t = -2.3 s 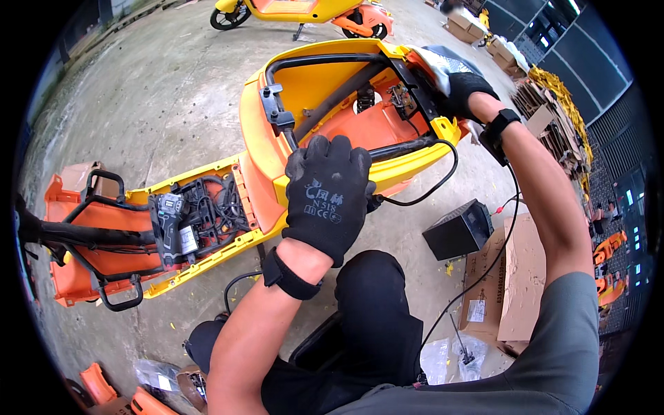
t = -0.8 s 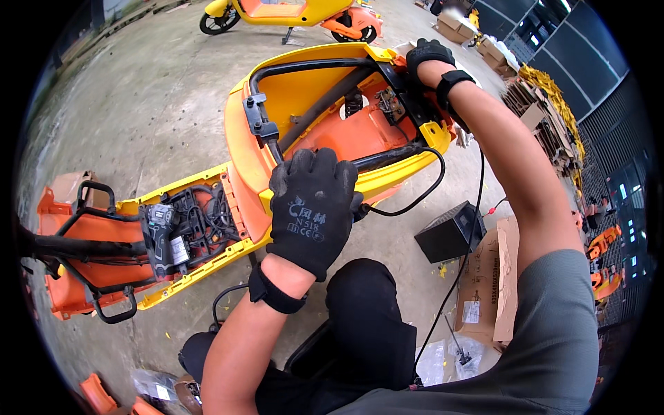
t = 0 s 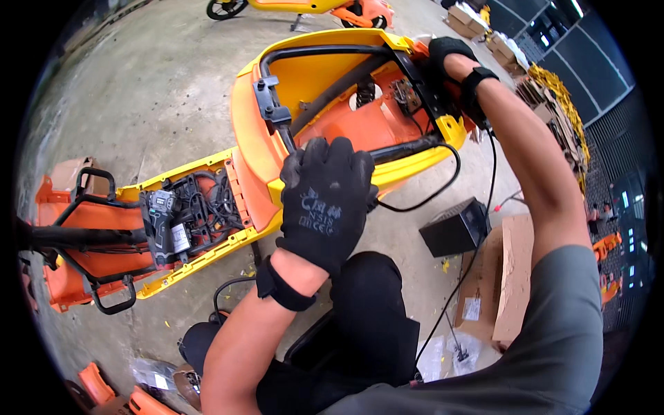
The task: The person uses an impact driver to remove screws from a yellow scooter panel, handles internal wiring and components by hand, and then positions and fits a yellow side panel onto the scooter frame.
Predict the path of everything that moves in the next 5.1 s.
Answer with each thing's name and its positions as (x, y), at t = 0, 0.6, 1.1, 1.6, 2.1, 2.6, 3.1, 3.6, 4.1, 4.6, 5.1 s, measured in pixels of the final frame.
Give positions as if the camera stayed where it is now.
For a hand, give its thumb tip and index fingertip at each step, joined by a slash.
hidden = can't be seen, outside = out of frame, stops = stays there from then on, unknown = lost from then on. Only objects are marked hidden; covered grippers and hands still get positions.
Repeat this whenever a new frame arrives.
orange tail panel with license plate: (431, 71) (444, 76) (454, 111) (460, 145) (448, 128) (452, 140) stops
left hand: (365, 188)/(363, 161) (361, 195)/(359, 170) (356, 191)/(351, 167) (349, 189)/(346, 169) (349, 188)/(341, 173) stops
right hand: (418, 62)/(426, 56) (423, 65)/(423, 56) (459, 93)/(471, 89) (471, 129)/(477, 135) (443, 106)/(452, 105) (463, 120)/(468, 107) (477, 184)/(486, 176) (421, 234)/(421, 227) (407, 244)/(405, 238) (406, 245)/(403, 239) (403, 247)/(400, 242)

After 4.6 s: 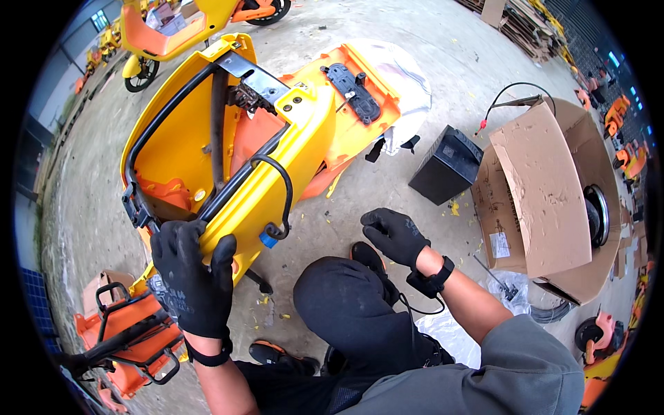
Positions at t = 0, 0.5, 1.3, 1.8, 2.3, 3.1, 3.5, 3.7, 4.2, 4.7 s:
orange tail panel with license plate: (349, 98) (349, 98) (349, 98) (349, 98) (349, 98) (349, 98) (349, 98) (349, 98) (349, 98) (334, 89)
yellow scooter side panel: (276, 174) (277, 174) (277, 174) (273, 185) (265, 193) (270, 186) (270, 195) (262, 200) (278, 182) (268, 178)
left hand: (225, 239)/(204, 233) (226, 238)/(202, 232) (225, 240)/(203, 233) (221, 247)/(204, 224) (218, 251)/(204, 224) (228, 237)/(207, 227) (222, 245)/(199, 237) (217, 247)/(197, 240) (207, 241)/(193, 238) (196, 239)/(192, 240)
right hand: (368, 231)/(367, 224) (367, 235)/(366, 228) (366, 239)/(365, 232) (364, 239)/(362, 231) (356, 238)/(353, 224) (320, 96)/(317, 95) (323, 101)/(323, 99) (320, 98)/(320, 95) (351, 135)/(342, 154) (361, 101)/(359, 96)

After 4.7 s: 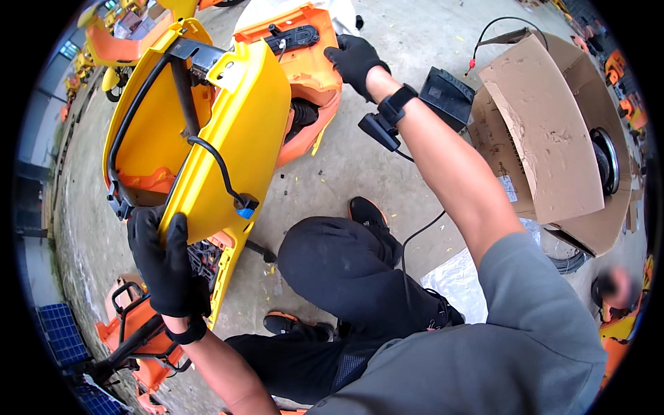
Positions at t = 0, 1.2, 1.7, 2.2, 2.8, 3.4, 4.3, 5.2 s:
orange tail panel with license plate: (295, 47) (254, 37) stops
yellow scooter side panel: (233, 145) (230, 159) (227, 157) (237, 142) (289, 157) (302, 162) stops
left hand: (174, 218)/(171, 220) (177, 212)/(172, 214) (169, 216)/(167, 217) (175, 218)/(169, 221) (208, 206)/(186, 217) (207, 213)/(186, 221) (203, 206)/(184, 219) (209, 207)/(186, 221)
right hand: (326, 53)/(326, 49) (292, 123)/(279, 127) (287, 126)/(265, 139) (295, 120)/(269, 133) (310, 152)/(302, 147) (323, 155)/(316, 149) (319, 158)/(313, 152) (308, 175)/(304, 168)

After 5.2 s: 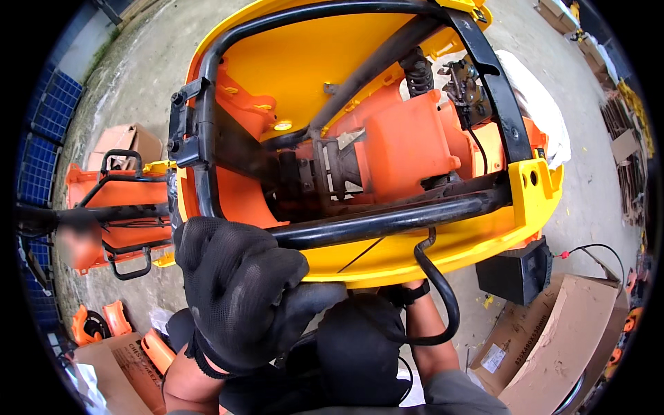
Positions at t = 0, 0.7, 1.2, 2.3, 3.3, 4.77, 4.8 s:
yellow scooter side panel: (420, 257) (421, 255) (426, 254) (319, 294) (319, 294) (360, 315) (364, 313)
black cable with blue connector: (452, 316) (452, 316) (452, 316) (452, 316) (452, 316) (432, 282) (436, 276)
left hand: (341, 291)/(286, 269) (326, 296)/(271, 273) (327, 300)/(273, 276) (150, 208)/(130, 159) (242, 78)/(217, 49) (366, 356)/(369, 317) (372, 350)/(377, 312)
right hand: (393, 235)/(392, 222) (395, 233)/(395, 221) (398, 234)/(398, 223) (573, 166)/(558, 172) (462, 139)/(442, 141) (529, 189)/(521, 154) (528, 187)/(520, 154)

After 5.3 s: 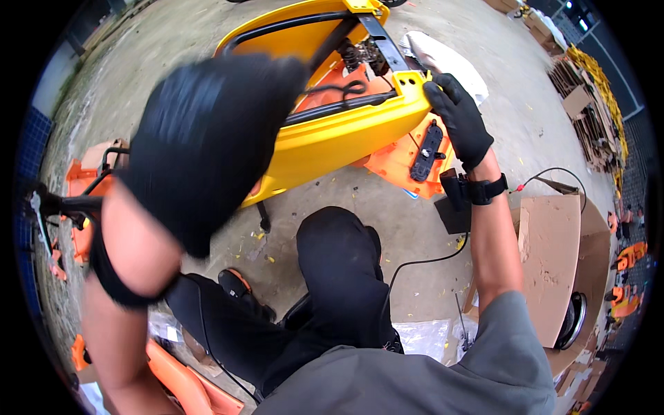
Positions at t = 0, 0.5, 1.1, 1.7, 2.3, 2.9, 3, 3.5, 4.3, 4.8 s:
orange tail panel with license plate: (418, 156) (418, 156) (418, 156) (418, 156) (435, 87) (435, 106) (438, 112) (436, 162) (402, 181) (402, 181)
yellow scooter side panel: (332, 143) (320, 150) (357, 147) (348, 144) (356, 127) (355, 125) (358, 126) (362, 125) (358, 126) (355, 133)
left hand: (283, 108)/(289, 83) (315, 71)/(323, 56) (322, 127)/(302, 119) (326, 123)/(302, 122) (319, 126)/(290, 130) (316, 129)/(301, 127) (316, 131)/(306, 125) (315, 138)/(308, 123) (306, 147)/(297, 125) (304, 154)/(301, 119)
right hand: (425, 87)/(420, 87) (434, 86)/(430, 71) (433, 93)/(421, 82) (378, 177)/(360, 188) (433, 129)/(431, 128) (412, 142)/(408, 146) (406, 146)/(403, 148) (379, 181)/(373, 184) (471, 194)/(465, 190) (408, 228)/(422, 185)

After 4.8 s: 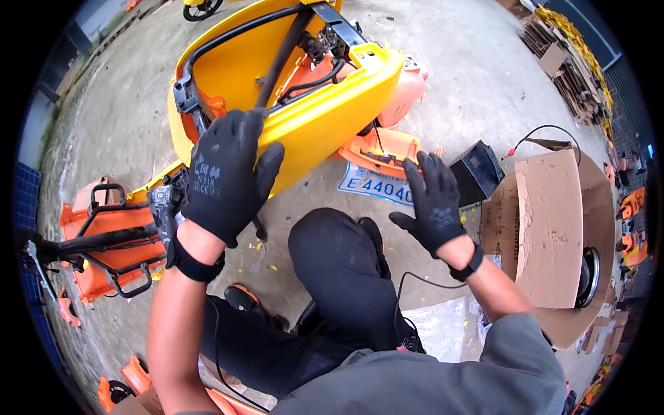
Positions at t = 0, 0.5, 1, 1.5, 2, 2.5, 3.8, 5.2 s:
orange tail panel with license plate: (380, 163) (392, 160) (431, 115) (423, 85) (379, 71) (378, 85) (401, 81) (401, 81)
yellow scooter side panel: (322, 119) (321, 119) (330, 116) (321, 107) (315, 114) (323, 110) (335, 108) (289, 143)
left hand: (272, 152)/(262, 116) (269, 149)/(261, 115) (270, 141)/(249, 132) (250, 130)/(231, 149) (243, 143)/(229, 150) (250, 144)/(237, 147) (266, 137)/(255, 134) (267, 131)/(248, 116)
right hand: (399, 209)/(405, 162) (431, 176)/(424, 132) (457, 93)/(441, 74) (437, 55)/(426, 46) (380, 25)/(378, 21) (364, 46)/(370, 30) (437, 106)/(436, 102) (336, 162)/(331, 149)

